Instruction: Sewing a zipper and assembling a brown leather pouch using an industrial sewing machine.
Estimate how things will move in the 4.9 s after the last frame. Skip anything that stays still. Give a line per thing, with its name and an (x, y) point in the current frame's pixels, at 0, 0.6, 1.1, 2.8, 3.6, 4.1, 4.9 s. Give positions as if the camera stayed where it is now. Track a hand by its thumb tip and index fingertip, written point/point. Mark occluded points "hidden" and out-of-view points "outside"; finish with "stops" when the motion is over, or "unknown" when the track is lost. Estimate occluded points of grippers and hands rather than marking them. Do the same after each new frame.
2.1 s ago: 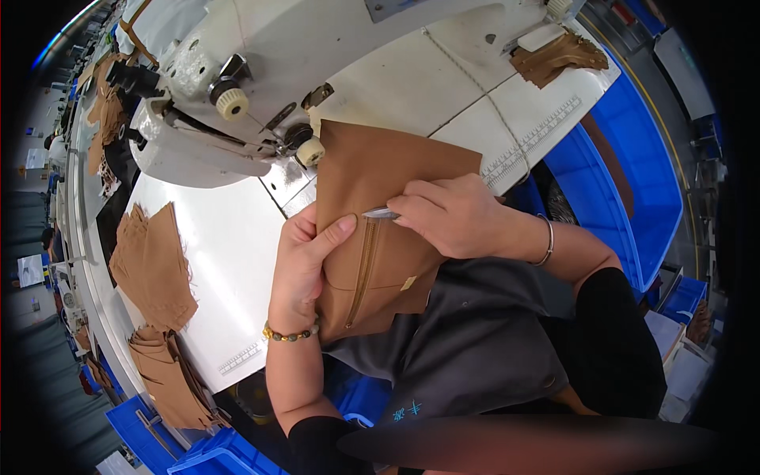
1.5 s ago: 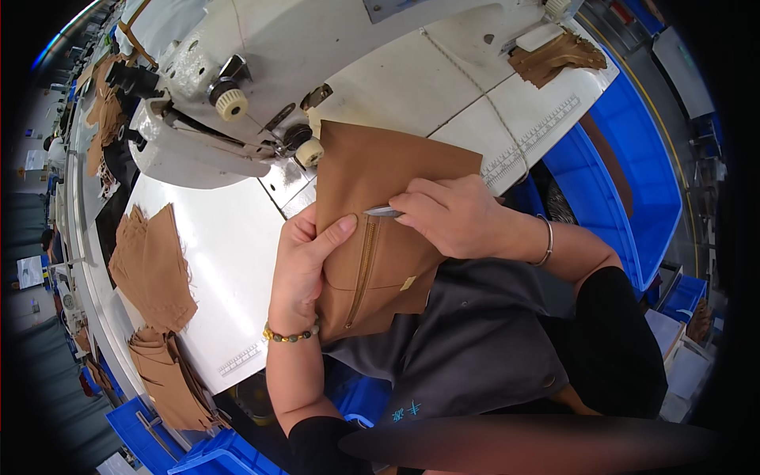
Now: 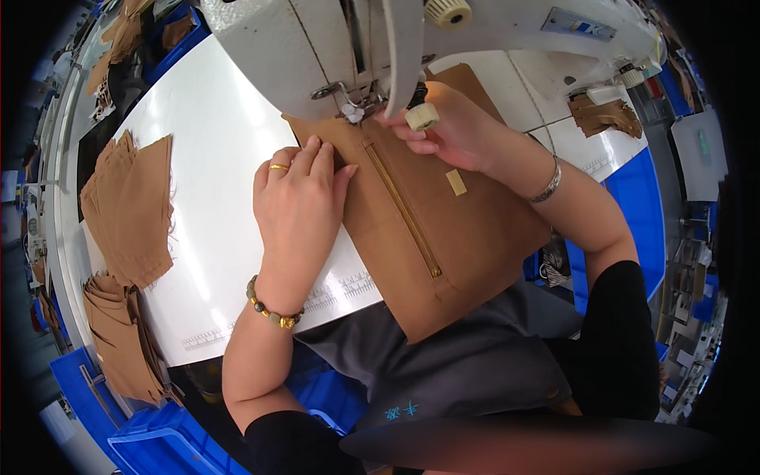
brown pouch panel with sewn-in zipper: (437, 214) (437, 216) (436, 212) (433, 199) (428, 200) (431, 200) (431, 213)
left hand: (345, 167)/(323, 145) (346, 162)/(323, 125) (345, 155)/(321, 116) (371, 174)/(341, 118) (376, 171)/(343, 114) (375, 174)/(342, 117) (374, 184)/(336, 130)
right hand: (382, 121)/(385, 124) (363, 122)/(367, 129) (424, 92)/(433, 106) unknown

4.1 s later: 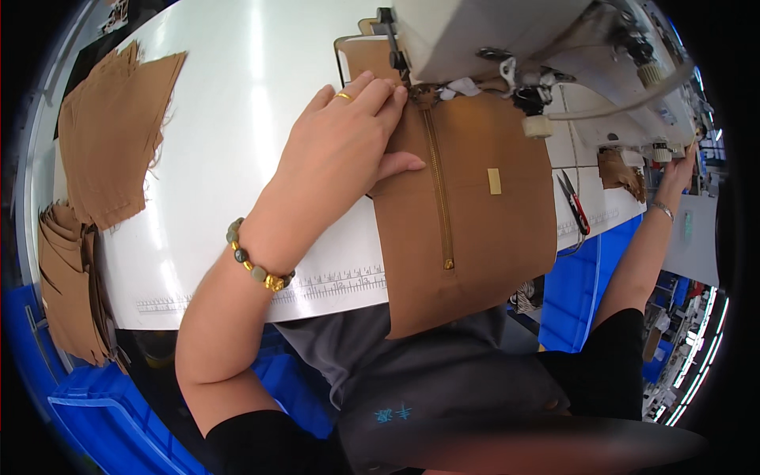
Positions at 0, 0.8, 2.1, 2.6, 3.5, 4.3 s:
brown pouch panel with sewn-in zipper: (465, 204) (426, 216) (428, 179) (438, 169) (419, 232) (417, 241)
red-handled thread snips: (575, 204) (575, 204) (575, 204) (575, 204) (565, 188) (452, 157)
left hand: (413, 160)/(396, 89) (408, 170)/(385, 101) (398, 151)/(371, 102) (387, 137)/(393, 103) (412, 305)/(413, 246) (410, 303)/(412, 262)
right hand: (691, 141)/(688, 132) (426, 179)/(429, 127) (427, 257)/(418, 182) (321, 183)/(458, 14) (566, 199)/(574, 183) (451, 170)/(452, 157)

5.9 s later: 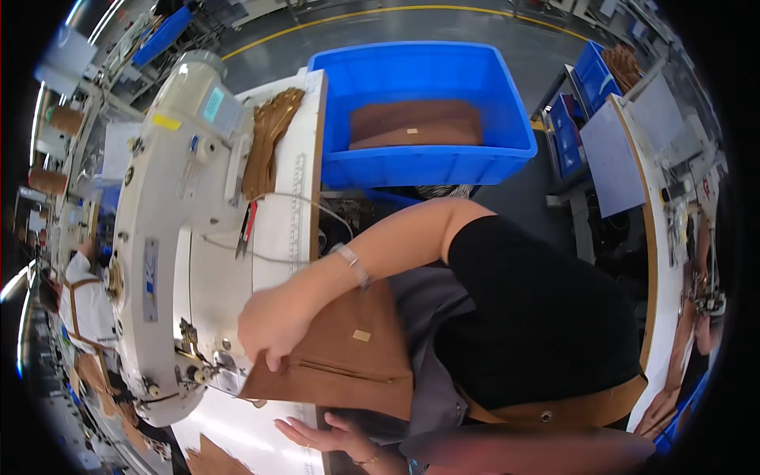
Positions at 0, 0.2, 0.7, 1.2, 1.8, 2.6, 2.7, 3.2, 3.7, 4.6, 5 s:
brown pouch panel with sewn-in zipper: (344, 350) (325, 148) (450, 59) (400, 122) (400, 122) (400, 122) hidden hidden hidden hidden hidden
brown zipper with gold teeth: hidden hidden hidden hidden (268, 138) (285, 341) (279, 347) (248, 350) (251, 354) (276, 367) (278, 370)
left hand: (326, 415)/(288, 415) (319, 412)/(283, 415) (310, 404)/(286, 410) (315, 407)/(289, 410) (323, 404)/(298, 406) (232, 380)/(218, 373) (228, 370)/(224, 363) (242, 384)/(228, 374) (238, 390)/(227, 371) (232, 358)/(223, 356) (239, 380)/(231, 379)
right hand: (276, 368)/(263, 352) (354, 34)/(354, 48) (413, 15)/(420, 10) (437, 69)/(441, 64) (288, 122)/(281, 122) (276, 336)/(260, 343) (267, 340)/(254, 350) (232, 360)/(232, 354) (250, 342)/(230, 352) (268, 361)/(258, 368) (272, 364)/(261, 372)

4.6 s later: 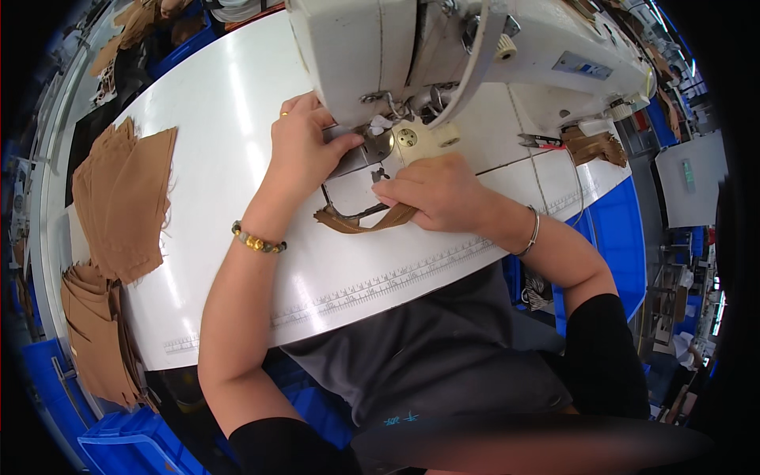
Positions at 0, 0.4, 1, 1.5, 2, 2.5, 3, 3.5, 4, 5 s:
brown zipper with gold teeth: (394, 217) (395, 223) (393, 227) (377, 228) (373, 221) (385, 229) (428, 233) (405, 229) (408, 230) (416, 220)
small brown fabric lining piece: (128, 202) (128, 202) (128, 202) (128, 202) (125, 194) (128, 196) (428, 242) (429, 238) (431, 235) (441, 236)
left hand: (355, 141)/(347, 124) (332, 163)/(330, 151) (331, 171)/(341, 142) (313, 144)/(324, 126) (161, 207)/(144, 204) (178, 187)/(179, 176) (351, 246)/(330, 202) (339, 203)/(334, 178) (354, 221)/(359, 199) (368, 214)/(367, 171)
right hand: (393, 201)/(381, 192) (393, 208)/(381, 199) (391, 213)/(382, 202) (382, 209)/(374, 195) (381, 202)/(369, 190) (379, 209)/(375, 197) (418, 210)/(411, 195) (388, 209)/(374, 180) (392, 212)/(378, 181) (396, 186)/(393, 177)

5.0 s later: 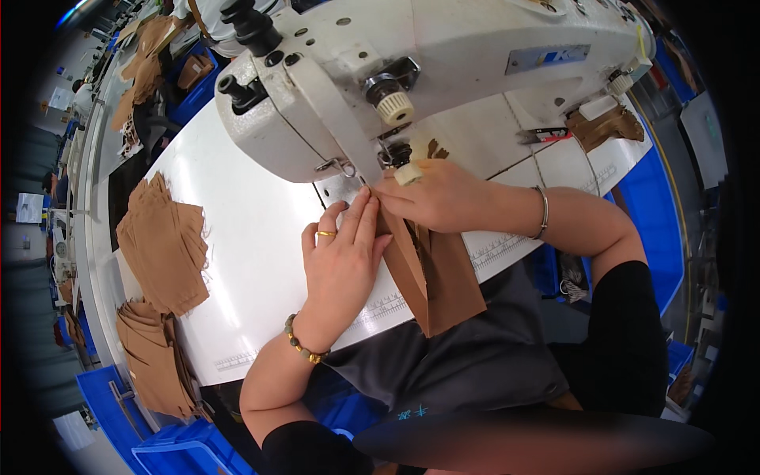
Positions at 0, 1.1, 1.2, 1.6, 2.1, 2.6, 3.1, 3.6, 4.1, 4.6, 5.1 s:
brown zipper with gold teeth: (423, 237) (479, 257) (478, 258) (481, 280) (423, 239) (418, 240) (419, 242) (416, 241) (412, 238) (414, 235) (423, 240)
small brown fabric lining piece: (432, 259) (417, 226) (417, 226) (422, 223) (423, 238) (424, 237) (422, 241) (421, 239) (422, 237) (424, 236) (430, 234)
left hand: (380, 237)/(371, 199) (406, 327)/(421, 308) (403, 323)/(418, 304) (401, 247)/(376, 202) (406, 256)/(376, 212) (408, 257)/(370, 206) (408, 258)/(369, 195) (409, 256)/(365, 199) (406, 253)/(362, 193) (409, 247)/(368, 188) (423, 273)/(388, 207)
right hand: (400, 208)/(395, 201) (454, 312)/(429, 296) (455, 314)/(432, 295) (454, 303)/(441, 286) (402, 227)/(388, 220) (406, 226)/(393, 220) (400, 218)/(388, 205) (408, 216)/(392, 202) (407, 218)/(390, 199) (413, 213)/(397, 195) (421, 227)/(396, 199)

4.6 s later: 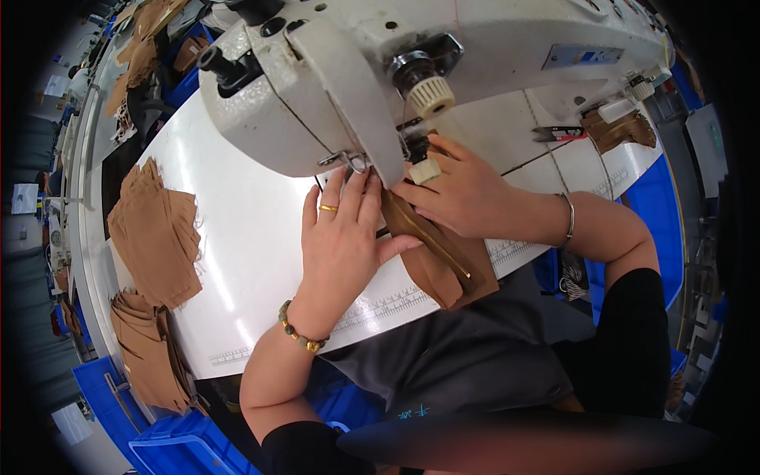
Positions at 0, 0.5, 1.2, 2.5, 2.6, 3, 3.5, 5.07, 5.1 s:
brown zipper with gold teeth: (420, 230) (429, 236) (400, 228) (402, 228) (401, 225) (404, 231) (411, 237) (400, 230) (400, 227)
small brown fabric lining piece: (435, 235) (436, 230) (427, 215) (430, 219) (425, 211) (441, 235) (441, 236) (441, 229) (440, 227)
brown pouch panel with open slot: hidden hidden (152, 359) (152, 359) (152, 359) (152, 359) (152, 359) (335, 296) (332, 292)
left hand: (414, 242)/(373, 179) (428, 271)/(395, 200) (409, 283)/(405, 279) (422, 301)/(431, 274) (430, 305)/(431, 276) (437, 310)/(429, 279) (426, 329)/(414, 297) (271, 228)/(253, 210) (259, 207)/(237, 194)
right hand: (420, 206)/(404, 187) (427, 221)/(403, 191) (452, 305)/(448, 277) (454, 319)/(459, 307) (450, 279)/(459, 263) (401, 233)/(378, 191) (423, 263)/(381, 194) stops

